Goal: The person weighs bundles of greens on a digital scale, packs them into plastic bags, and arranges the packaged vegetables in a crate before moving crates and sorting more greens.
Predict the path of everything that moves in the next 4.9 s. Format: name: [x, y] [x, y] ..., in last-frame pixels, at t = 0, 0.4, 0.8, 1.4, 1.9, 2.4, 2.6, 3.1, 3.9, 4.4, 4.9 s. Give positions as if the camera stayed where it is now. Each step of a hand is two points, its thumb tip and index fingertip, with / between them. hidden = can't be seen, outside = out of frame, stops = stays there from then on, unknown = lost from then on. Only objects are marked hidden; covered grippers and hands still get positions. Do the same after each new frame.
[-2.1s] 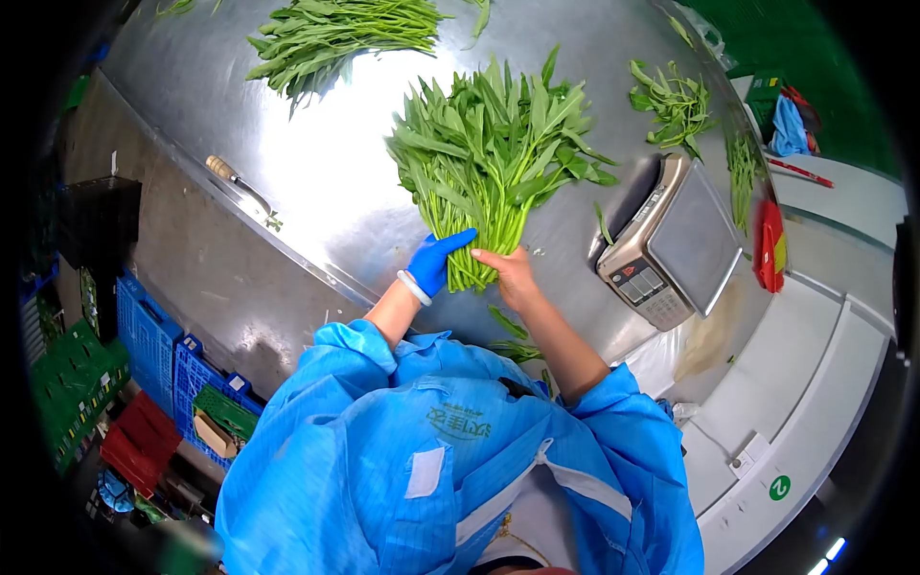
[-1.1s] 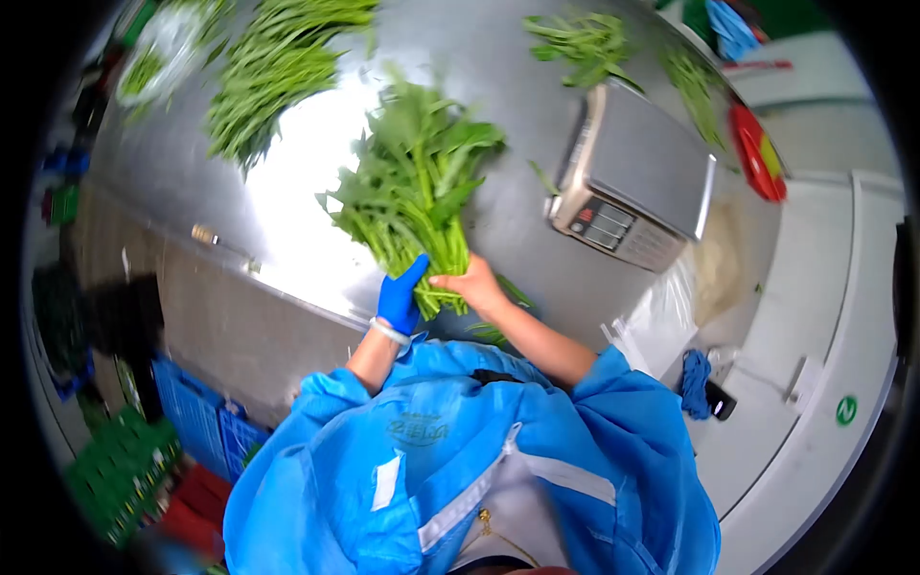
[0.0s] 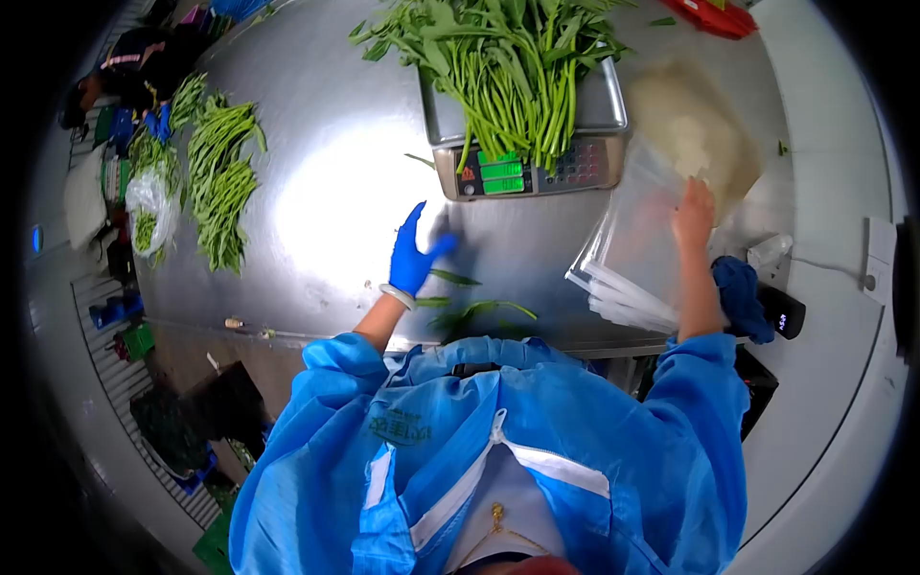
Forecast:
bunch of leafy greens: [515, 65] [515, 65] [515, 65] [515, 65] [503, 53] [493, 54] [504, 62] stops
tan plastic wrapping sheet: [693, 137] [694, 134] [669, 195] stops
small sprig of greens: hidden hidden hidden hidden [582, 48] outside outside [348, 265] [337, 239] [367, 237] [312, 257]
loose green leaves: [454, 279] [443, 306] [475, 308] hidden hidden hidden hidden hidden hidden hidden hidden
left hand: [451, 244]/[426, 204] [475, 312]/[481, 290] [464, 307]/[468, 296] [387, 64]/[382, 37] [553, 122]/[564, 108] [564, 144]/[569, 116] [538, 160]/[557, 99] [368, 280]/[388, 267] [363, 259]/[376, 252] [388, 272]/[402, 250] [346, 279]/[354, 259]
right hand: [677, 204]/[692, 175] [709, 201]/[708, 191] [609, 231]/[620, 207] [588, 87]/[597, 92] [580, 94]/[599, 95] [681, 34]/[695, 14] [594, 110]/[622, 60] [456, 239]/[451, 221] [627, 260]/[645, 229] [586, 284]/[593, 264] [414, 269]/[421, 259]

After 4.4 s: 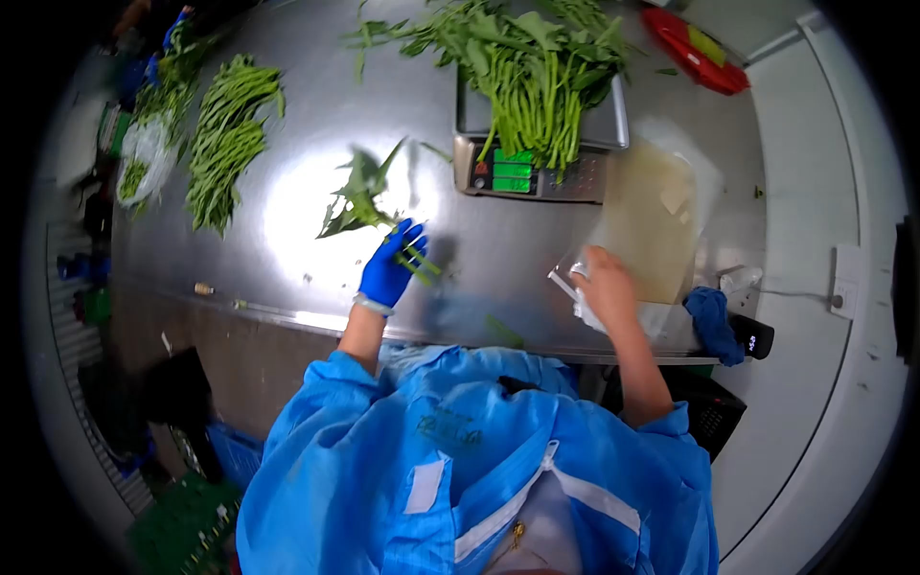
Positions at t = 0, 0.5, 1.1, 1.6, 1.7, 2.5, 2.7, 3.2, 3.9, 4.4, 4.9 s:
bunch of leafy greens: [535, 79] [535, 79] [532, 77] [552, 51] [615, 62] [661, 225] [661, 225] [666, 274] [665, 265] [668, 374] [637, 408]
tan plastic wrapping sheet: [650, 218] [650, 218] [650, 218] [650, 218] [650, 218] [646, 272] [652, 275] [643, 270] [657, 263] [664, 376] [635, 408]
clear plastic bag with label: [611, 280] [611, 280] [611, 280] [611, 280] [611, 280] [611, 280] [611, 280] [611, 280] [611, 280] [657, 242] [701, 279]
small sprig of greens: [371, 213] [313, 220] [330, 237] stops
left hand: [397, 239]/[411, 223] [355, 234]/[365, 218] [453, 149]/[450, 136] [566, 74]/[553, 72] [633, 100]/[615, 86] [597, 254]/[590, 239] [611, 257]/[609, 250] [610, 266]/[613, 253] [611, 297]/[631, 283] [613, 295]/[618, 294] [691, 343]/[695, 341]
right hand: [582, 277]/[589, 261] [445, 216]/[450, 210] [572, 116]/[588, 104] [593, 86]/[606, 84] [652, 119]/[658, 108] [696, 284]/[697, 273] [706, 281]/[707, 268] [631, 295]/[637, 290] [653, 284]/[649, 243] [680, 404]/[671, 367] [661, 387]/[640, 385]

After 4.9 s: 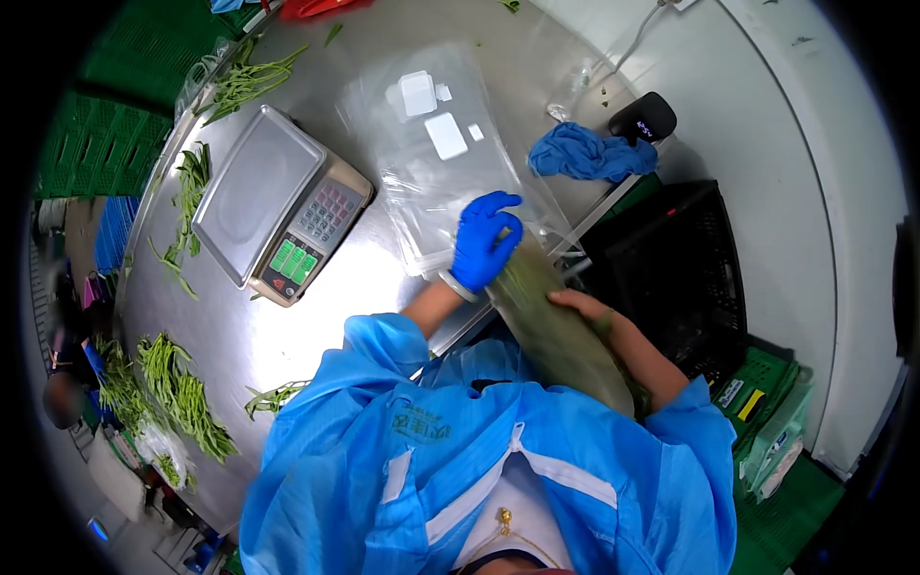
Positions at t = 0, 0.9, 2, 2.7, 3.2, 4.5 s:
bunch of leafy greens: [553, 328] [481, 237] [406, 313] [417, 300] [396, 342] [453, 296]
tan plastic wrapping sheet: [553, 328] [469, 220] [414, 272] [386, 329] [530, 60] hidden
clear plastic bag with label: [453, 180] [457, 207] [414, 300] [409, 336] [415, 346] [465, 313]
left hand: [520, 235]/[521, 229] [460, 292]/[487, 286] [320, 374]/[375, 395] [336, 392]/[390, 410] [328, 429]/[388, 448] [469, 405]/[470, 395]
right hand: [551, 292]/[540, 302] [503, 188]/[486, 194] [484, 311]/[503, 305] [360, 492]/[377, 474] [575, 335]/[578, 280] [477, 416]/[475, 410]

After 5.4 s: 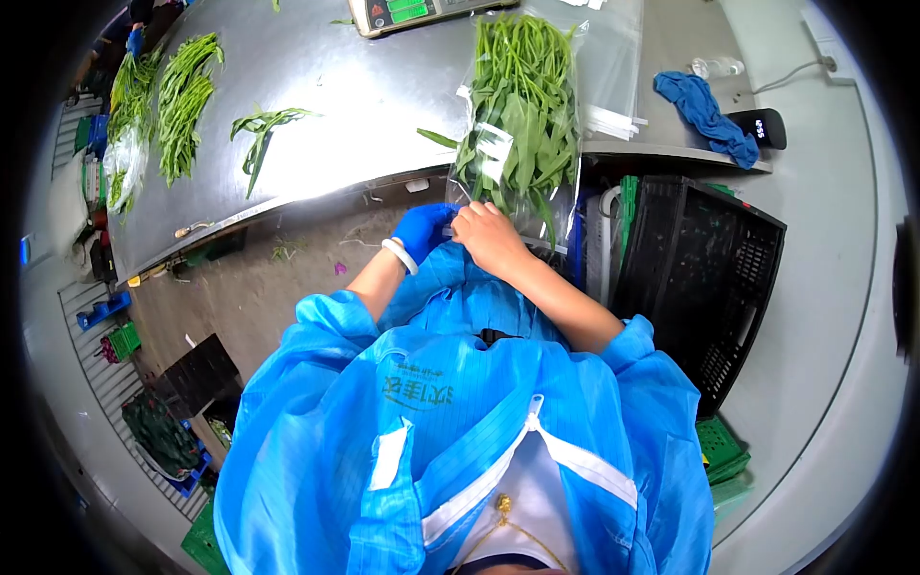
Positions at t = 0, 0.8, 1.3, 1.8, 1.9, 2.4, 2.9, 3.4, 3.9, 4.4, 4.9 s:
bunch of leafy greens: [520, 115] [513, 112] [512, 113] [509, 115] [507, 113] [507, 88] [684, 79] [743, 239] [713, 266] [700, 245] hidden
clear plastic bag with label: [517, 132] [509, 129] [511, 117] [509, 115] [507, 113] [507, 89] [685, 79] [742, 239] [713, 266] [700, 245] hidden
left hand: [451, 215]/[463, 215] [421, 208]/[425, 193] [433, 180]/[445, 179] [441, 153]/[443, 172] [441, 156]/[444, 173] [448, 122]/[448, 132] [618, 72]/[614, 40] [727, 180]/[733, 171] [652, 243]/[654, 241] [489, 159]/[488, 157] [289, 144]/[302, 140]
right hand: [458, 237]/[463, 229] [584, 310]/[582, 302] [569, 195]/[572, 200] [558, 163]/[557, 160] [553, 141]/[546, 135] [533, 155]/[524, 128] [775, 99]/[762, 77] [715, 279]/[715, 258] [696, 283]/[690, 270] [678, 196]/[683, 185] [321, 125]/[321, 107]

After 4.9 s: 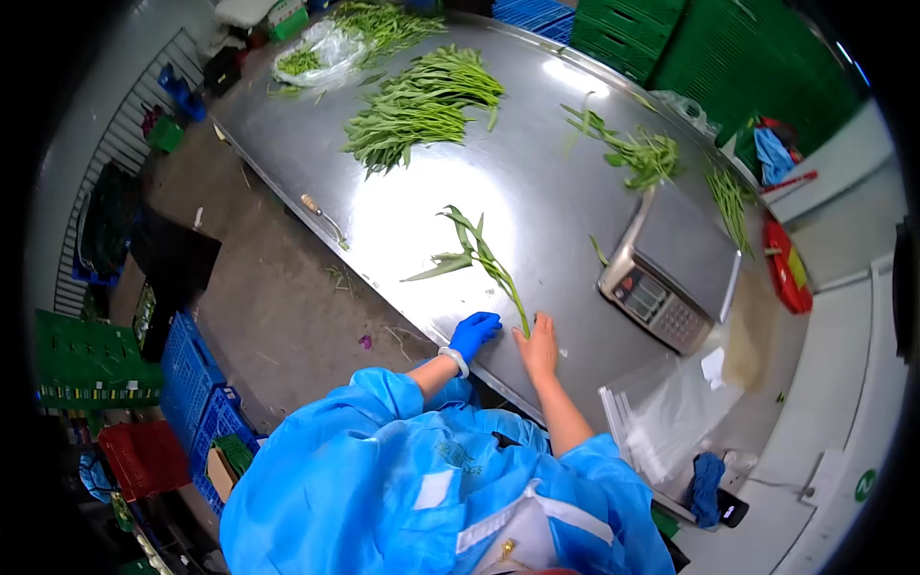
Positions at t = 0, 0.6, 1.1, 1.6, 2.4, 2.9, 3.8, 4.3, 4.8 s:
small sprig of greens: [479, 256] [356, 207] [373, 202] [373, 197] hidden hidden hidden hidden hidden
bunch of leafy greens: [453, 79] [453, 79] [453, 79] [447, 83] [486, 173] [491, 196] [498, 219] [464, 222] [458, 205]
smaller bunch of leafy greens: hidden hidden hidden hidden hidden hidden hidden [543, 199] [616, 121]
left hand: [493, 316]/[498, 318] [400, 163]/[413, 164] [408, 170]/[422, 173] [408, 167]/[423, 174] [461, 195]/[477, 201] [491, 224]/[495, 226] [497, 245]/[499, 248] [490, 249]/[498, 251] [469, 222]/[478, 225]
right hand: [523, 329]/[537, 317] [473, 144]/[489, 142] [537, 103]/[544, 95] [475, 90]/[479, 69] [493, 194]/[472, 198] [488, 218]/[497, 216] [496, 253]/[500, 251] [522, 242]/[521, 245] [616, 161]/[611, 159]

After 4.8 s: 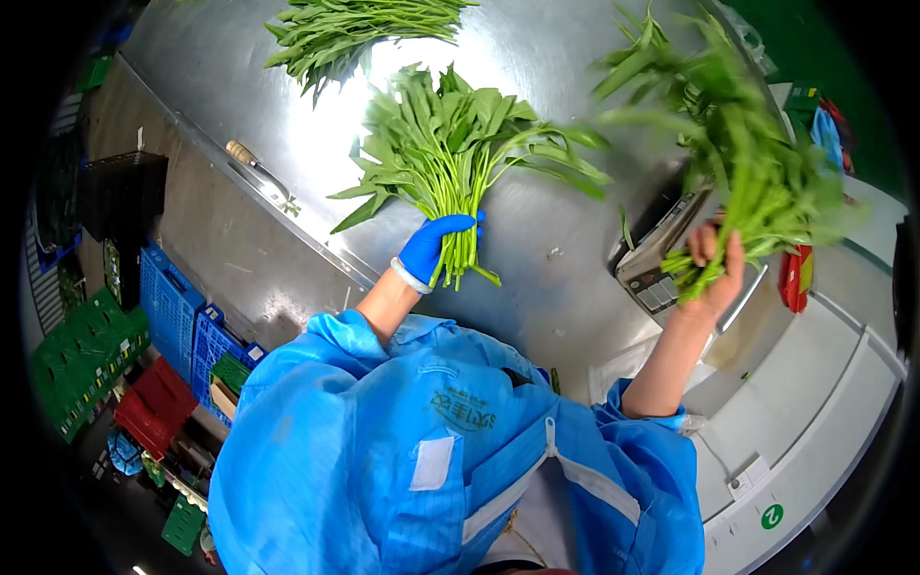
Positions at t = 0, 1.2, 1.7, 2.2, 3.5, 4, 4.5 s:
smaller bunch of leafy greens: [747, 180] [597, 181] [600, 183] [599, 190] [599, 190] [599, 190] [617, 205]
left hand: [468, 220]/[479, 214] [497, 239]/[500, 231] [496, 239]/[497, 229] [495, 239]/[496, 229] [494, 238]/[496, 230] [495, 239]/[496, 231] [483, 233]/[489, 241]
right hand: [714, 230]/[707, 209] [559, 230]/[546, 233] [562, 239]/[574, 236] [668, 159]/[677, 162] [549, 244]/[549, 239] [585, 226]/[633, 220] [595, 263]/[611, 234]

